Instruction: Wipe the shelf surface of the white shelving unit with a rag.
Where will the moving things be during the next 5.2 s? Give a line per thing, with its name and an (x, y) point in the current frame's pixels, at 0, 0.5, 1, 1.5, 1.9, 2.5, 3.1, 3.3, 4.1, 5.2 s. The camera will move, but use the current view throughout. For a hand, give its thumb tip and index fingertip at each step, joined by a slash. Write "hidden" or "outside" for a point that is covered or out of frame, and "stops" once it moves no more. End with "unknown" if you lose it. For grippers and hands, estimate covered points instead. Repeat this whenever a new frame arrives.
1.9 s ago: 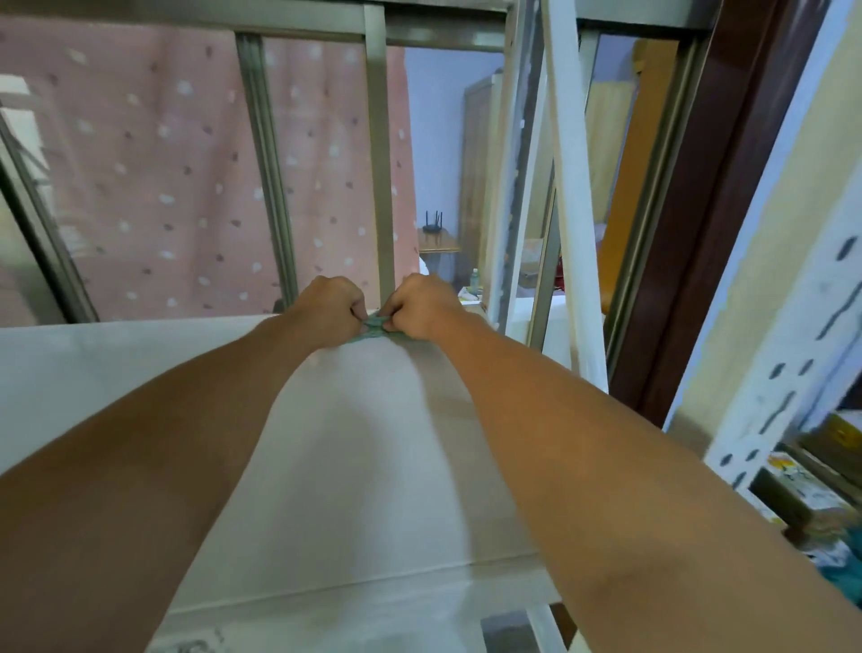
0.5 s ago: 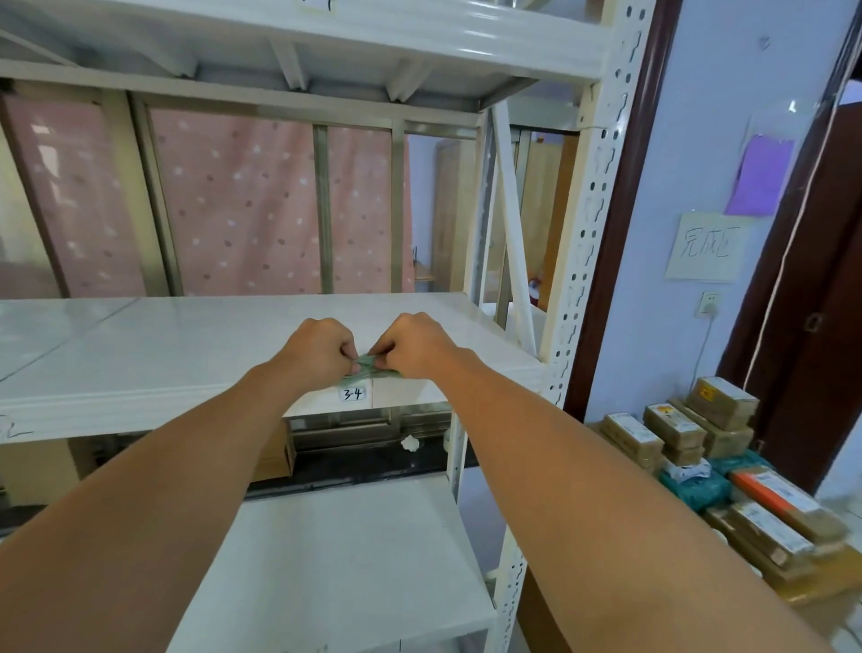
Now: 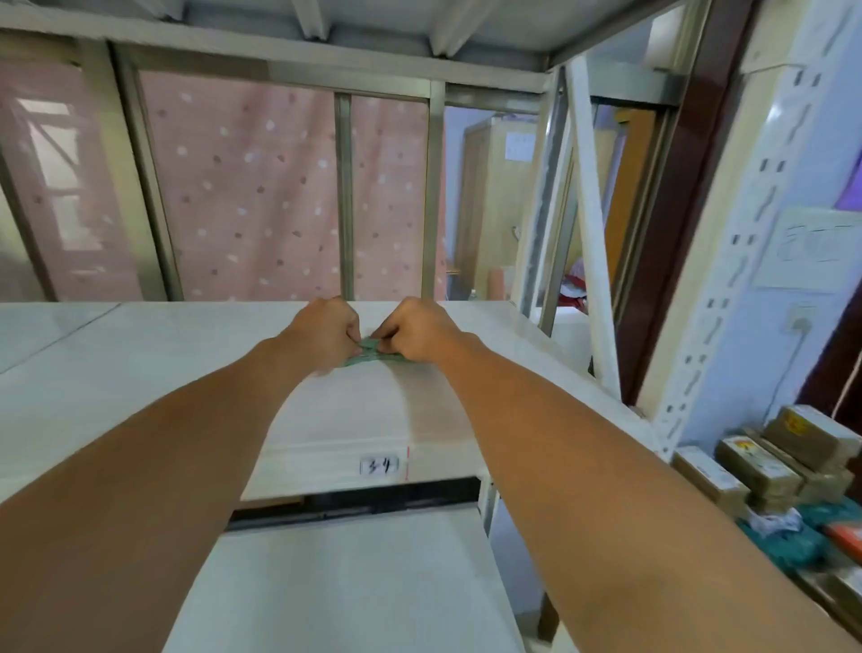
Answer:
green rag: (370, 350) (368, 302) (359, 299) (302, 311) (265, 341) (170, 431) (95, 435) (115, 416) (224, 324) (211, 306)
left hand: (358, 348)/(354, 345) (361, 301)/(357, 298) (352, 297)/(350, 294) (291, 311)/(292, 309) (254, 338)/(256, 339) (144, 435)/(138, 434) (68, 438)/(55, 438) (86, 415)/(73, 419) (208, 322)/(211, 322) (200, 306)/(203, 305)
right hand: (382, 344)/(374, 334) (377, 300)/(371, 292) (366, 294)/(363, 288) (313, 308)/(309, 305) (277, 337)/(275, 329) (182, 421)/(184, 410) (112, 423)/(121, 411) (137, 403)/(139, 394) (234, 325)/(232, 315) (223, 303)/(217, 300)

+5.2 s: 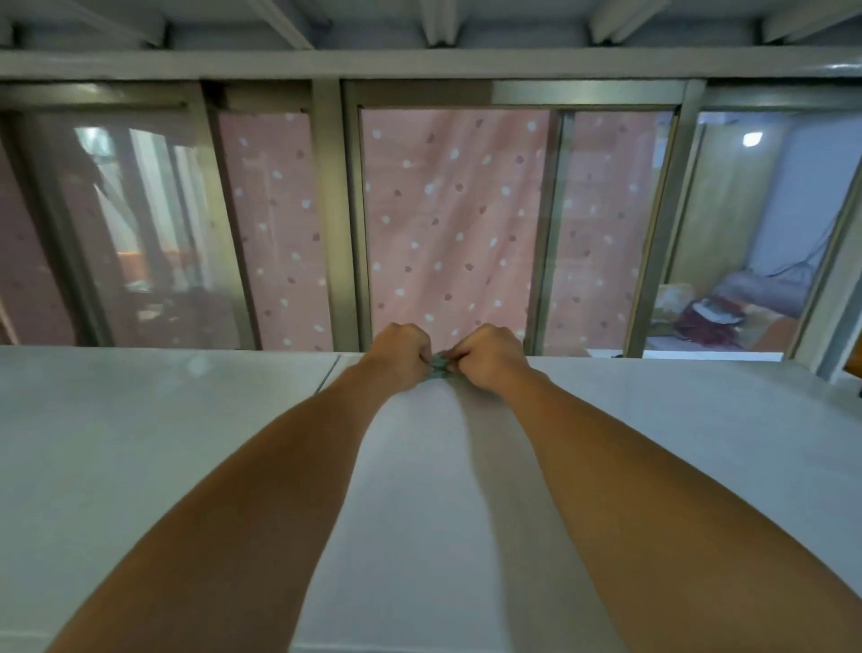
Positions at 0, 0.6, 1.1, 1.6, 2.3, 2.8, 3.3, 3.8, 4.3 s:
green rag: (439, 365) (358, 444) (280, 570) (254, 606) (325, 425) (349, 363) (341, 352) (267, 368) (174, 447)
left hand: (430, 366)/(430, 363) (334, 444)/(341, 438) (236, 576)/(244, 578) (216, 611)/(221, 603) (298, 420)/(305, 418) (334, 361)/(337, 364) (321, 346)/(326, 346) (251, 366)/(265, 364) (139, 443)/(168, 439)
right hand: (452, 362)/(443, 357) (377, 440)/(369, 427) (303, 564)/(302, 545) (272, 608)/(285, 570) (334, 425)/(335, 410) (357, 363)/(358, 353) (345, 347)/(352, 344) (273, 366)/(275, 359) (180, 453)/(188, 435)

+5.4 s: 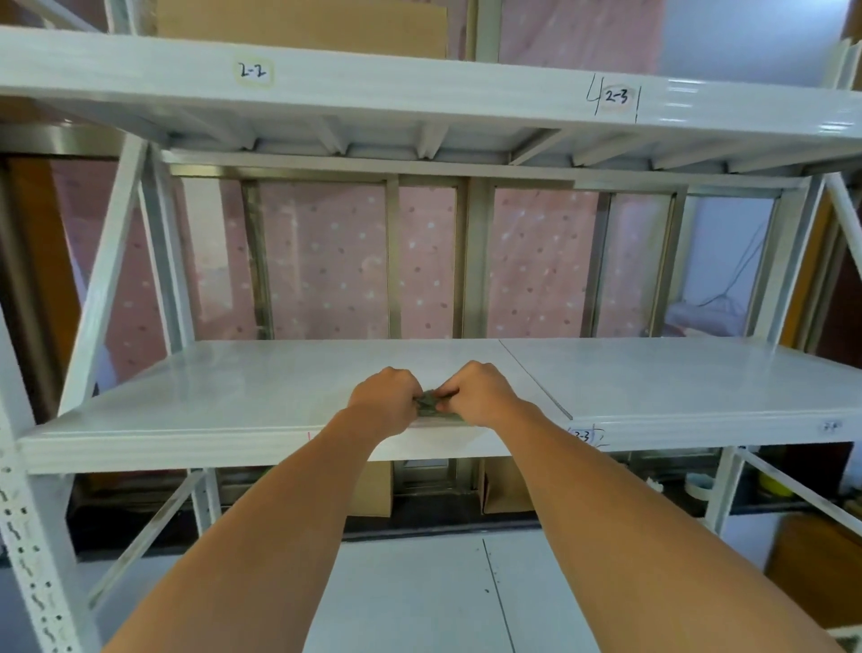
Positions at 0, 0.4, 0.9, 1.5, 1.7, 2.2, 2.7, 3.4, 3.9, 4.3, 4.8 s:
green rag: (428, 403) (416, 385) (413, 356) (402, 341) (390, 338) (348, 349) (314, 384) (245, 417) (259, 388) (279, 359) (283, 340)
left hand: (411, 398)/(417, 401) (398, 379)/(401, 383) (398, 351)/(399, 358) (390, 336)/(393, 341) (378, 335)/(380, 341) (333, 346)/(336, 351) (294, 380)/(304, 384) (221, 410)/(240, 413) (237, 382)/(250, 387) (264, 355)/(273, 361) (271, 338)/(274, 344)
right hand: (438, 404)/(432, 394) (425, 385)/(419, 378) (419, 358)/(414, 351) (404, 337)/(403, 336) (392, 337)/(392, 337) (349, 348)/(350, 346) (317, 385)/(318, 379) (250, 417)/(249, 401) (263, 390)/(266, 376) (282, 361)/(283, 351) (288, 339)/(287, 335)

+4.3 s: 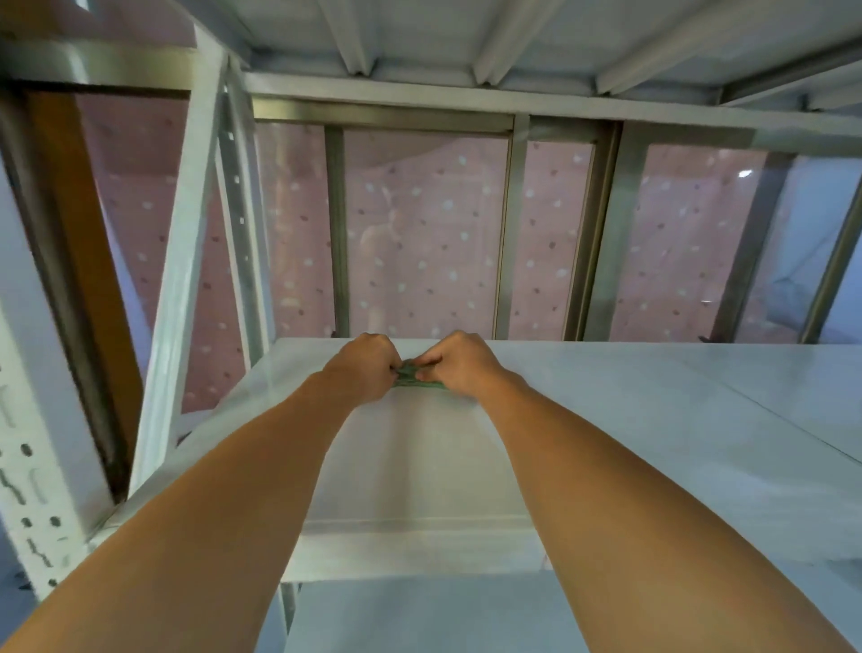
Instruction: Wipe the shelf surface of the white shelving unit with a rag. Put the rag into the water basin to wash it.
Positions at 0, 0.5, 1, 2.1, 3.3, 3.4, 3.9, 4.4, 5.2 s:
green rag: (408, 374) (393, 342) (360, 341) (261, 428) hidden hidden hidden (318, 332) (426, 343)
left hand: (389, 369)/(397, 375) (380, 339)/(380, 347) (345, 340)/(343, 346) (220, 431)/(228, 431) (221, 421)/(241, 420) (229, 411)/(249, 408) (279, 342)/(283, 341) (294, 326)/(298, 327) (406, 296)/(416, 299)
right hand: (414, 377)/(410, 362) (402, 341)/(396, 334) (368, 337)/(362, 332) (260, 431)/(260, 426) (287, 419)/(272, 439) (294, 407)/(282, 424) (307, 342)/(310, 346) (321, 328)/(322, 331) (430, 350)/(426, 331)

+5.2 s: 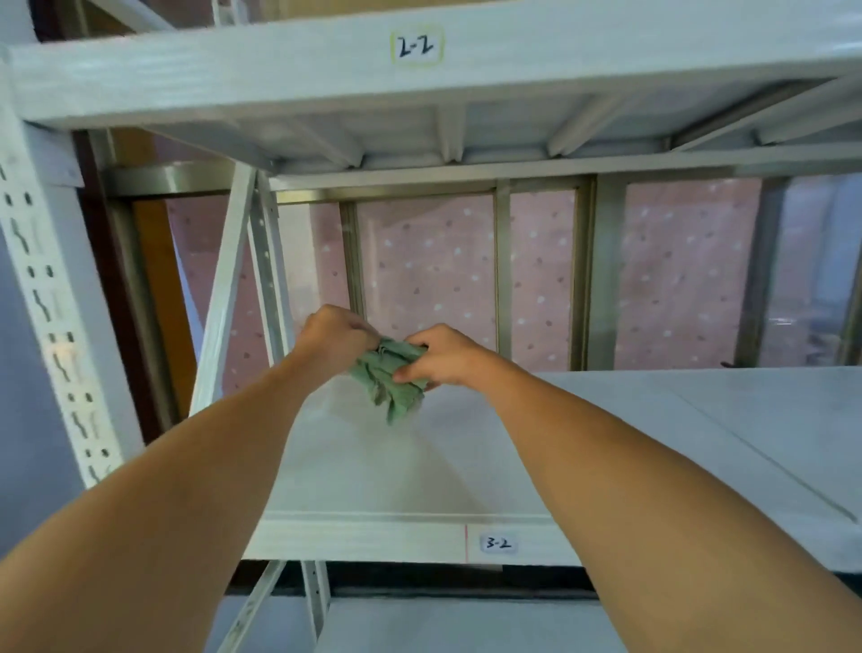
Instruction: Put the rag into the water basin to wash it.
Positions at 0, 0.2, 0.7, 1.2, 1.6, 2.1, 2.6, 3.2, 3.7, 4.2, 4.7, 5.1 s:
green rag: (391, 376) (429, 402) (614, 474) outside outside outside outside outside hidden hidden hidden hidden
left hand: (373, 339)/(380, 341) (409, 359)/(412, 360) (602, 352)/(600, 369) outside outside outside outside outside outside unknown
right hand: (392, 382)/(392, 366) (434, 402)/(434, 386) (657, 382)/(644, 386) outside outside outside outside outside unknown

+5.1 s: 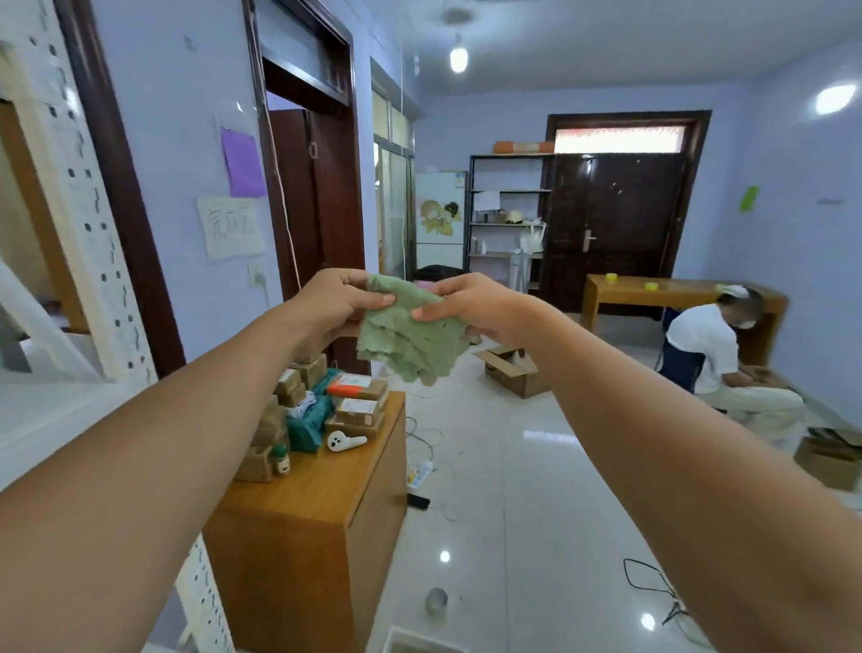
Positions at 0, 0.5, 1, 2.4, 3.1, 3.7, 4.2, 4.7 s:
green rag: (411, 330) (419, 333) (431, 429) outside outside outside outside outside
left hand: (394, 302)/(399, 293) (404, 320)/(406, 316) (422, 428)/(421, 422) outside outside outside outside outside
right hand: (414, 315)/(416, 309) (428, 332)/(430, 327) (443, 425)/(442, 425) outside outside outside outside outside

